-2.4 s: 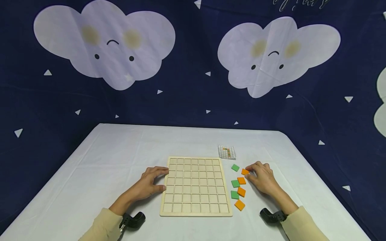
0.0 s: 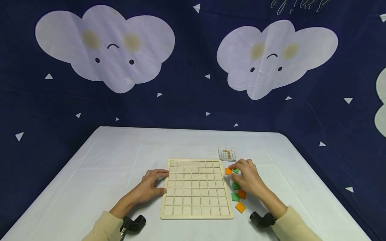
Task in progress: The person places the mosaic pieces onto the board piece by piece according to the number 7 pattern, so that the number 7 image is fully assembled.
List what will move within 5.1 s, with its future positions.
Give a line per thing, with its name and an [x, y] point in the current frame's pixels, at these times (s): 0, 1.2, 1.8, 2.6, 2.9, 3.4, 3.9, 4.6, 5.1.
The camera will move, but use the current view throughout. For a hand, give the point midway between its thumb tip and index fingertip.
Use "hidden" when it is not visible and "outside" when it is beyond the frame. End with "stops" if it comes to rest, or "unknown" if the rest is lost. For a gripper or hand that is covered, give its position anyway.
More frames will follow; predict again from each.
orange square mosaic tile: [229, 171] [205, 172] [197, 171] [190, 169] stops
right hand: [230, 172] [207, 173] [198, 172] [192, 168] [190, 168] stops

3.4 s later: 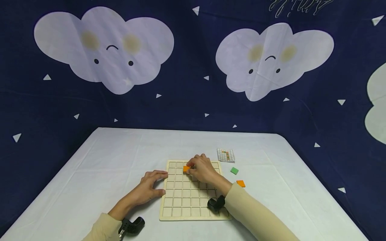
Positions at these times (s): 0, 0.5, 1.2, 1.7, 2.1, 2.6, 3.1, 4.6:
right hand: [187, 169] [187, 171] [187, 172] [187, 171] [188, 171] [188, 170] [191, 168] [217, 163]

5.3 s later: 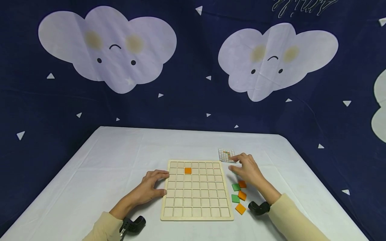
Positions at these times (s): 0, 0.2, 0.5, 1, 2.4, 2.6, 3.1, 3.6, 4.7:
green square mosaic tile: [236, 171] [236, 171] [236, 171] [236, 171] [236, 171] [236, 171] [233, 169] [228, 167] [208, 166]
right hand: [231, 163] [233, 165] [235, 167] [238, 170] [239, 172] [238, 171] [235, 169] [230, 167] [210, 167]

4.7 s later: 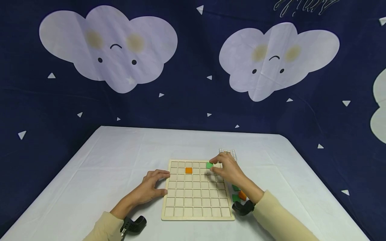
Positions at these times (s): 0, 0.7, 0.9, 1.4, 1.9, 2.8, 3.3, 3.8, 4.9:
green square mosaic tile: [209, 165] [201, 165] [199, 166] [197, 166] [196, 169] stops
right hand: [211, 167] [202, 167] [201, 167] [198, 167] [197, 170] [197, 171] [197, 170] [199, 167] [220, 172]

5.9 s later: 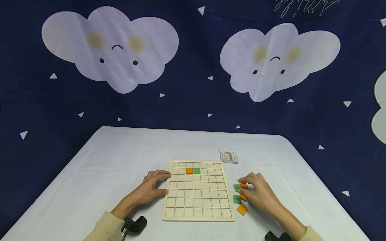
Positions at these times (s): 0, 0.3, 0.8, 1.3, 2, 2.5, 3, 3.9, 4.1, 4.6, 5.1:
orange square mosaic tile: [243, 197] [243, 197] [243, 197] [243, 197] [243, 197] [244, 195] [241, 193] [224, 179] [220, 177] [213, 171] [209, 168]
right hand: [239, 187] [241, 190] [244, 196] [245, 198] [246, 198] [246, 197] [244, 194] [226, 181] [223, 178] [217, 171] [212, 169]

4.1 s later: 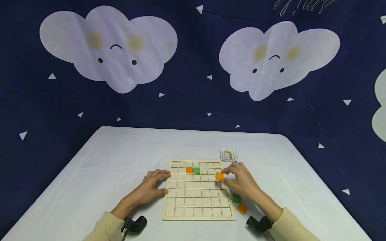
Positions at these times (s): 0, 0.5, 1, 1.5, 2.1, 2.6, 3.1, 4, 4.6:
orange square mosaic tile: [220, 176] [213, 170] [209, 167] [205, 166] [204, 167] [204, 170] stops
right hand: [223, 178] [216, 171] [212, 168] [208, 167] [206, 169] [206, 171] [206, 171] [206, 171] [209, 167]

